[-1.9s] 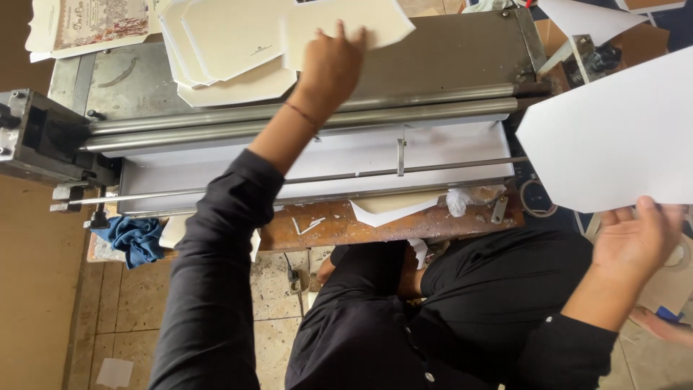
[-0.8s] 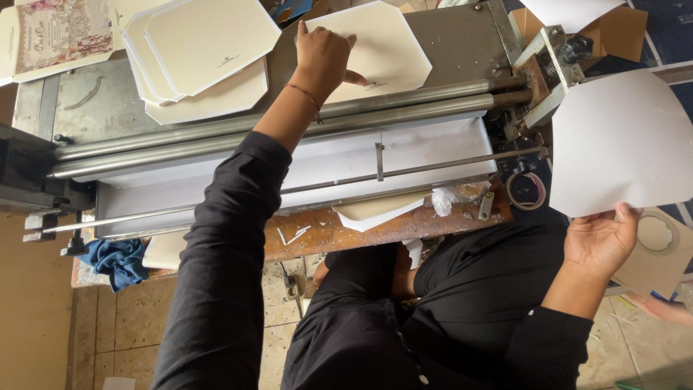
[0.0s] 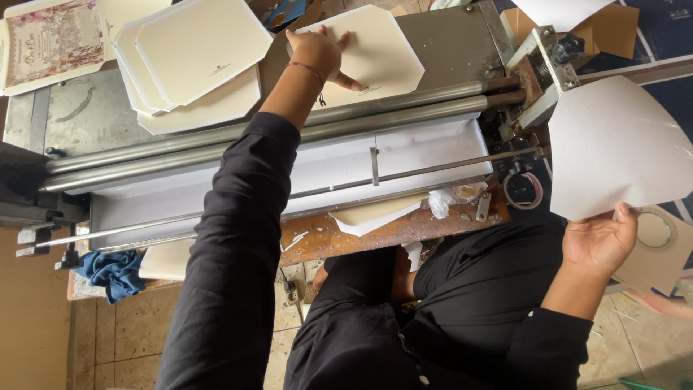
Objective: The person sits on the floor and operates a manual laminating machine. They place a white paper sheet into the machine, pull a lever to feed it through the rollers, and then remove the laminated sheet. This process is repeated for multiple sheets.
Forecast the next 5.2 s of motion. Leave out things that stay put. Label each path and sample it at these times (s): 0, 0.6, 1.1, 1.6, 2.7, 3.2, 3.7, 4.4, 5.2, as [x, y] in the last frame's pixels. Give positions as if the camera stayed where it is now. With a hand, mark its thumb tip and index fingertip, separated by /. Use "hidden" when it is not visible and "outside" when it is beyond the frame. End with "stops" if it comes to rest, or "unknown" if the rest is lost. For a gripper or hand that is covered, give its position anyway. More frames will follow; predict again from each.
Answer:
cream and white octagonal paper sheet: [617, 149] [633, 154] [641, 66] [582, 12] stops
cream and white octagonal paper sheet: [360, 56] [359, 57] [360, 56] [356, 52] [363, 63] [387, 136] [395, 184] [632, 122] [629, 157]
cream and white octagonal paper sheet: [204, 49] [204, 49] [204, 49] [204, 49] [204, 49] [204, 49] [207, 44] [326, 50] [358, 52]
left hand: [368, 90]/[350, 31] [367, 92]/[348, 31] [366, 95]/[350, 32] [361, 89]/[346, 27] [366, 86]/[363, 48] [378, 88]/[351, 94] [268, 80]/[236, 48] [339, 70]/[369, 55] [359, 78]/[361, 47]
right hand: [618, 204]/[633, 188] [638, 205]/[642, 193] [688, 91]/[678, 75] [565, 103]/[558, 66] [587, 138]/[552, 168] [409, 179]/[404, 169] [440, 214]/[428, 212] [621, 194]/[637, 185] [652, 202]/[648, 187]

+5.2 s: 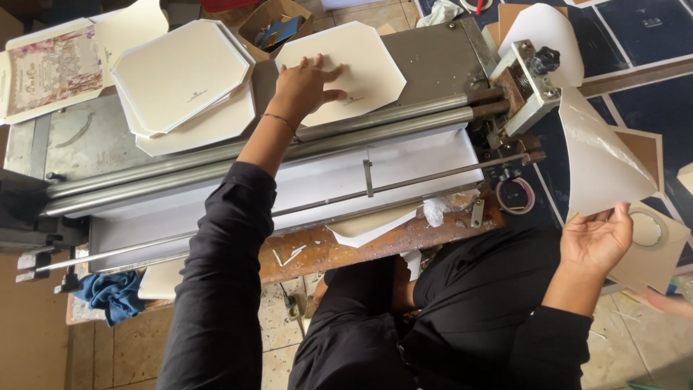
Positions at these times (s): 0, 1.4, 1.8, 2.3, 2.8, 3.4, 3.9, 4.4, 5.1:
cream and white octagonal paper sheet: [601, 160] [606, 171] [605, 170] [613, 173] [617, 170] [630, 142] [608, 11] [542, 29] [542, 29]
left hand: [345, 95]/[345, 66] [363, 110]/[332, 83] [364, 110]/[328, 86] [365, 110]/[328, 86] [363, 111]/[327, 85] [365, 112]/[331, 86] [366, 113]/[331, 84] [366, 113]/[330, 88] [365, 110]/[331, 76]
right hand: [624, 202]/[621, 188] [629, 206]/[630, 194] [629, 206]/[631, 194] [633, 209]/[634, 201] [631, 213]/[634, 201] [663, 173]/[664, 163] [646, 10]/[650, 6] [575, 105]/[574, 104] [593, 202]/[578, 206]

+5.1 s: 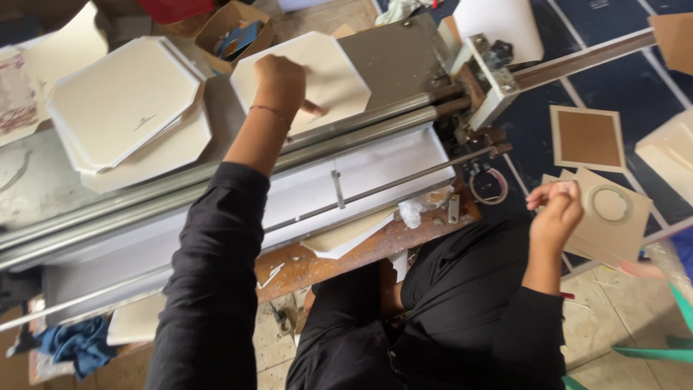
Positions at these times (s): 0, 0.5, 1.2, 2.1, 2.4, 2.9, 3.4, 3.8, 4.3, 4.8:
cream and white octagonal paper sheet: [303, 85] [307, 83] [300, 86] [295, 85] [301, 98] [298, 201] [264, 292] [519, 143] [600, 129] [637, 13]
cream and white octagonal paper sheet: [123, 103] [123, 103] [123, 103] [123, 103] [123, 103] [123, 103] [124, 98] [132, 94] [142, 92] [141, 84]
left hand: [326, 119]/[287, 86] [298, 89]/[292, 91] [331, 119]/[289, 94] [332, 112]/[294, 82] [298, 102]/[303, 113] [228, 102]/[259, 93] [203, 116]/[172, 100] [195, 132]/[171, 97] [156, 111]/[161, 113] [160, 115]/[167, 99]
right hand: [559, 190]/[545, 195] [541, 176]/[517, 205] [518, 179]/[502, 174] [515, 175]/[499, 169] [514, 172]/[499, 169] [359, 202]/[354, 201] [421, 228]/[422, 231] [611, 184]/[610, 186] [619, 188]/[623, 188] [662, 74]/[655, 63]

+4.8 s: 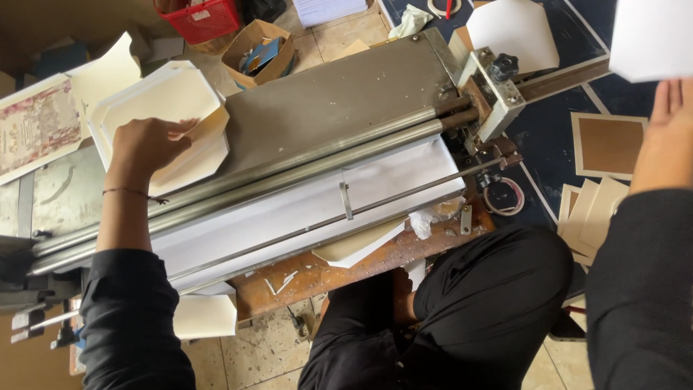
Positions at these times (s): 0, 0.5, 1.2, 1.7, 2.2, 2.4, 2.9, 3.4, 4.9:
cream and white octagonal paper sheet: [655, 35] [559, 30] stops
cream and white octagonal paper sheet: [168, 114] [169, 113] [249, 70] [311, 86] [317, 120] [328, 145] [350, 214] [426, 229] [564, 153]
cream and white octagonal paper sheet: hidden hidden [157, 129] [157, 129] [157, 129] [157, 129] [154, 128] [158, 114] [173, 119]
left hand: [185, 139]/[192, 125] [186, 146]/[193, 122] [245, 99]/[260, 80] [328, 104]/[318, 90] [314, 126]/[314, 107] [275, 123]/[265, 97] [220, 146]/[186, 112] [162, 129]/[179, 109] [212, 157]/[197, 132]
right hand: outside/[691, 73] [577, 135]/[611, 127] [525, 184]/[549, 160] [523, 182]/[542, 162] [449, 194]/[447, 179] [385, 203]/[386, 185] [382, 236]/[373, 235] [504, 219]/[493, 217] [567, 206]/[582, 212]

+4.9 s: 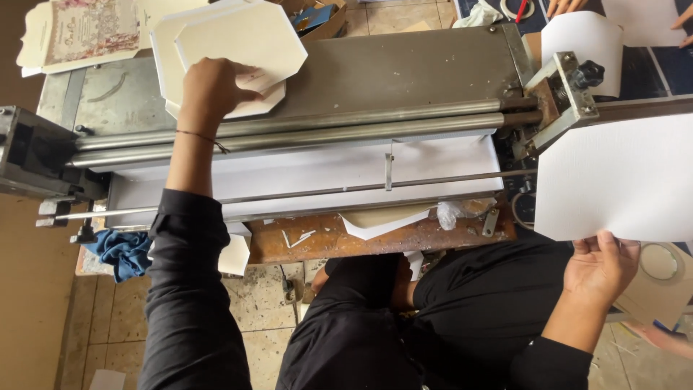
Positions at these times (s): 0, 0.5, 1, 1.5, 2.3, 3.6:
cream and white octagonal paper sheet: [619, 179] [621, 178] [655, 184] outside outside [673, 93]
cream and white octagonal paper sheet: [240, 48] [222, 12] [381, 58] [388, 56] [390, 49] [381, 53]
left hand: [262, 99]/[253, 70] [231, 23]/[236, 29] [397, 82]/[376, 86] [374, 84]/[382, 56] [367, 84]/[377, 55] [397, 98]/[367, 56]
right hand: [603, 233]/[617, 242] [606, 234]/[620, 244] [617, 239]/[629, 251] [660, 237]/[667, 235] outside [508, 218]/[522, 202]

